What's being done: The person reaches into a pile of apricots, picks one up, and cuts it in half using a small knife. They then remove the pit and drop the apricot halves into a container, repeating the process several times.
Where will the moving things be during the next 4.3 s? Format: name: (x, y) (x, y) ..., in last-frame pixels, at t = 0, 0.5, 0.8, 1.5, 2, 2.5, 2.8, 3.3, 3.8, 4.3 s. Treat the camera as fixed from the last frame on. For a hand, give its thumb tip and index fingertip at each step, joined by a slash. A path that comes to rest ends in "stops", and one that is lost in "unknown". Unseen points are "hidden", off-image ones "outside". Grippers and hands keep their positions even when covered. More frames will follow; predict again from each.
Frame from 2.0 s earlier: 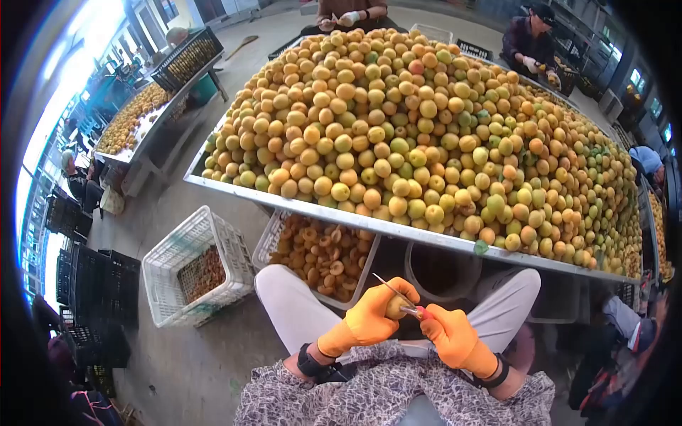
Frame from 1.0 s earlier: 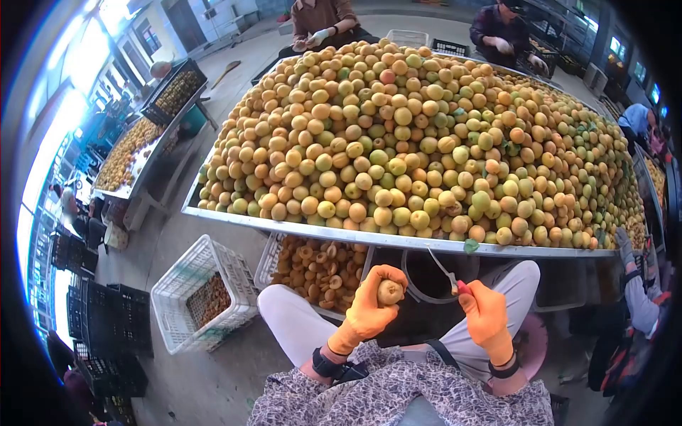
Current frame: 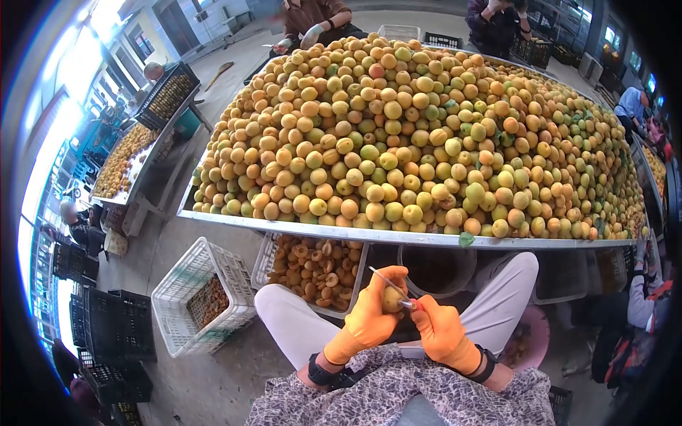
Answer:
small curved knife with red handle: (405, 299) (472, 262) (435, 283) (407, 298) (402, 307) (406, 326) (400, 327) (400, 321) (406, 318) (390, 293)
yellow-orange apricot: (392, 299) (390, 286) (381, 270) (388, 284) (386, 303) (380, 314) (374, 321) (369, 315) (374, 312) (388, 307)
left hand: (396, 311)/(404, 271) (395, 302)/(402, 266) (361, 266)/(392, 252) (370, 279)/(403, 271) (399, 326)/(403, 286) (387, 341)/(402, 294) (384, 350)/(395, 306) (382, 344)/(388, 299) (385, 331)/(387, 295) (387, 299)/(405, 270)
right hand: (410, 313)/(414, 308) (478, 280)/(476, 291) (448, 301)/(440, 307) (414, 317)/(408, 314) (410, 328)/(407, 327) (409, 342)/(403, 341) (402, 341)/(405, 341) (407, 337)/(412, 339) (412, 330)/(419, 334) (393, 326)/(391, 283)

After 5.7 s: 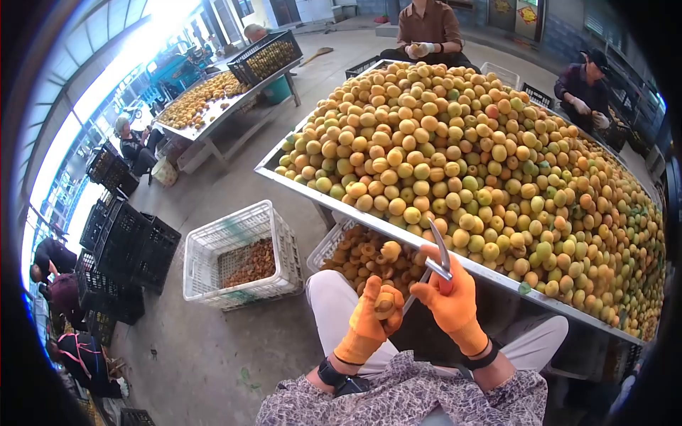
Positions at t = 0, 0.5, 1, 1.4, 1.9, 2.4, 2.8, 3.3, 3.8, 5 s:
small curved knife with red handle: (442, 263) (392, 326) (608, 288) hidden hidden hidden hidden (662, 207) (638, 145) (606, 223)
yellow-orange apricot: (385, 304) (411, 318) hidden hidden hidden hidden hidden hidden hidden hidden
left hand: (368, 278)/(397, 304) (402, 297)/(417, 312) (384, 235)/(383, 228) (461, 283)/(467, 286) (511, 318)/(513, 318) (469, 254)/(468, 253) (376, 152)/(372, 154) (358, 97)/(353, 94) (377, 120)/(375, 118) (471, 165)/(474, 146)
right hand: (407, 293)/(423, 255) (411, 334)/(415, 319) (584, 290)/(581, 281) unknown

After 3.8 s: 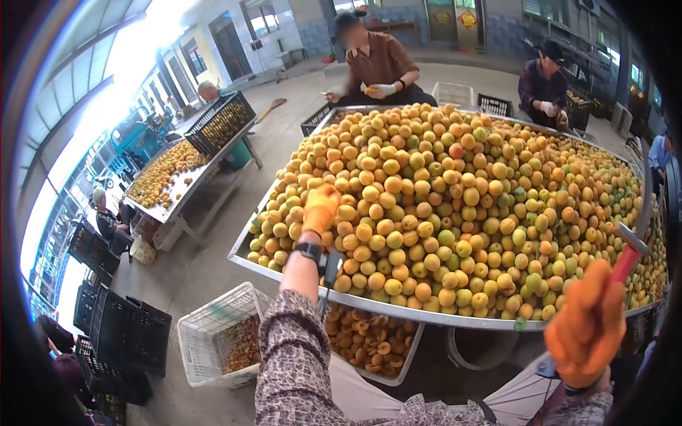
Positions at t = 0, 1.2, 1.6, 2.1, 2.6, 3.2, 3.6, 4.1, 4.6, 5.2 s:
small curved knife with red handle: (636, 236) (593, 288) (584, 268) (561, 251) (570, 281) (572, 286) (538, 294) (526, 300) (559, 293) (581, 320)
left hand: (338, 194)/(336, 192) (444, 223)/(444, 204) (408, 161)/(390, 141) (412, 161)/(400, 160) (413, 210)/(410, 196) (471, 227)/(468, 210) (467, 193)/(467, 175) (458, 160)/(449, 137) (482, 138)/(469, 126) (486, 189)/(483, 189)
right hand: (621, 276)/(589, 299) (582, 320)/(559, 337) (572, 288)/(559, 300) (552, 269)/(540, 276) (557, 301)/(542, 315) (559, 305)/(544, 319) (519, 306)/(515, 311) (513, 306)/(504, 310) (547, 296)/(538, 300) (561, 334)/(553, 338)

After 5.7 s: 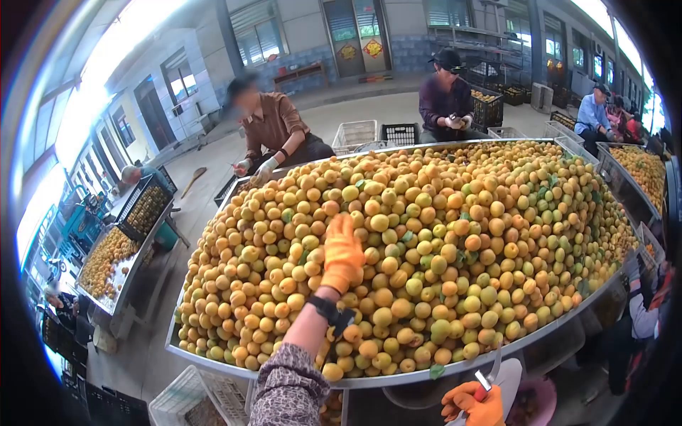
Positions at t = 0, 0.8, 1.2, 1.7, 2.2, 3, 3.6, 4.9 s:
small curved knife with red handle: (486, 379) (488, 362) (494, 368) (477, 390) (478, 397) outside outside (442, 401)
yellow apricot: hidden hidden hidden hidden hidden (336, 423) outside (376, 409)
left hand: (360, 239)/(354, 216) (381, 235)/(383, 224) (400, 249)/(399, 237) (352, 275)/(355, 263) (400, 271)/(395, 258) outside/(348, 404) outside/(355, 424) (360, 408)/(391, 394)
right hand: (457, 393)/(449, 396) (462, 374)/(453, 378) (462, 380)/(454, 382) (446, 404)/(436, 407) (451, 414)/(442, 413) outside outside (445, 412)/(454, 413)

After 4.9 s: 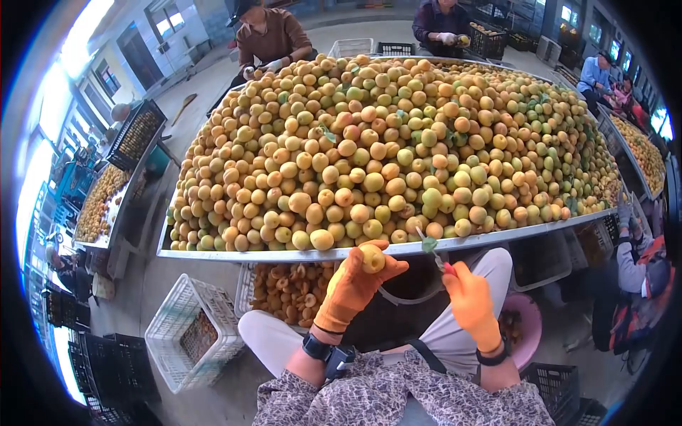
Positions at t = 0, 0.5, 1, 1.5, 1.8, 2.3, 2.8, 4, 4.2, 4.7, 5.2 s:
small curved knife with red handle: (439, 262) (394, 303) (395, 309) (389, 307) (394, 323) (413, 331) (421, 327) (414, 311) (461, 299) (378, 294) (412, 270)
yellow apricot: (370, 259) (371, 285) (367, 285) (373, 290) (377, 310) (390, 320) (397, 321) (384, 298) (363, 280) (376, 303) (314, 318)
left hand: (352, 252)/(385, 243) (344, 283)/(387, 266) (335, 276)/(388, 275) (343, 280)/(395, 281) (352, 314)/(397, 293) (397, 358)/(413, 296) (394, 352)/(414, 293) (382, 314)/(388, 283) (375, 298)/(375, 267) (373, 300)/(387, 286) (299, 297)/(328, 301)
right hand: (443, 274)/(452, 281) (403, 319)/(402, 330) (399, 324)/(396, 319) (394, 324)/(394, 322) (398, 336)/(396, 330) (407, 339)/(393, 313) (409, 331)/(397, 325) (420, 324)/(435, 321) (447, 327)/(454, 323) (373, 318)/(371, 286) (401, 303)/(374, 279)

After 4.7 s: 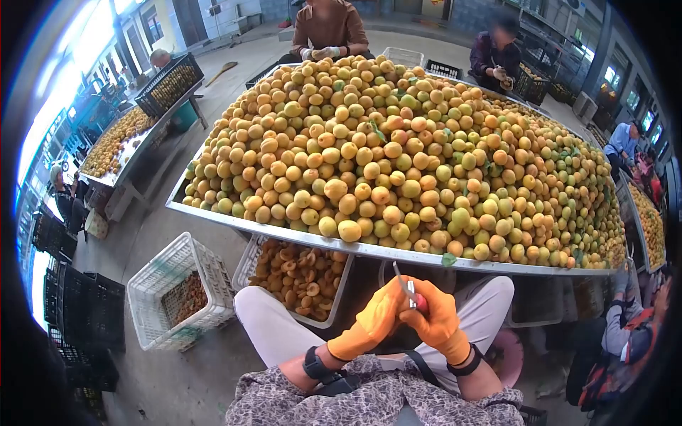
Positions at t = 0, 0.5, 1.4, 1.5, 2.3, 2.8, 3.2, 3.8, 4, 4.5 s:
small curved knife with red handle: (409, 292) (452, 273) (387, 306) (393, 304) (437, 274) (461, 262) (409, 285) (399, 299) (400, 298) (404, 289)
yellow apricot: (404, 301) (340, 304) hidden hidden hidden hidden hidden hidden hidden hidden
orange apricot: hidden hidden hidden hidden hidden (393, 204) (391, 284) (386, 293) stops
left hand: (403, 297)/(415, 287) (326, 280)/(354, 291) (400, 320)/(402, 287) (402, 314)/(402, 290) (375, 206)/(385, 189) (396, 215)/(394, 194) (403, 296)/(407, 266) (400, 308)/(396, 280) (401, 307)/(397, 282) (396, 300)/(391, 279)
right hand: (398, 315)/(404, 283) (440, 302)/(409, 277) (385, 320)/(389, 301) (392, 319)/(396, 299) (429, 292)/(436, 282) (459, 280)/(447, 286) (424, 304)/(407, 314) (406, 313)/(406, 316) (404, 313)/(405, 319) (415, 296)/(411, 326)

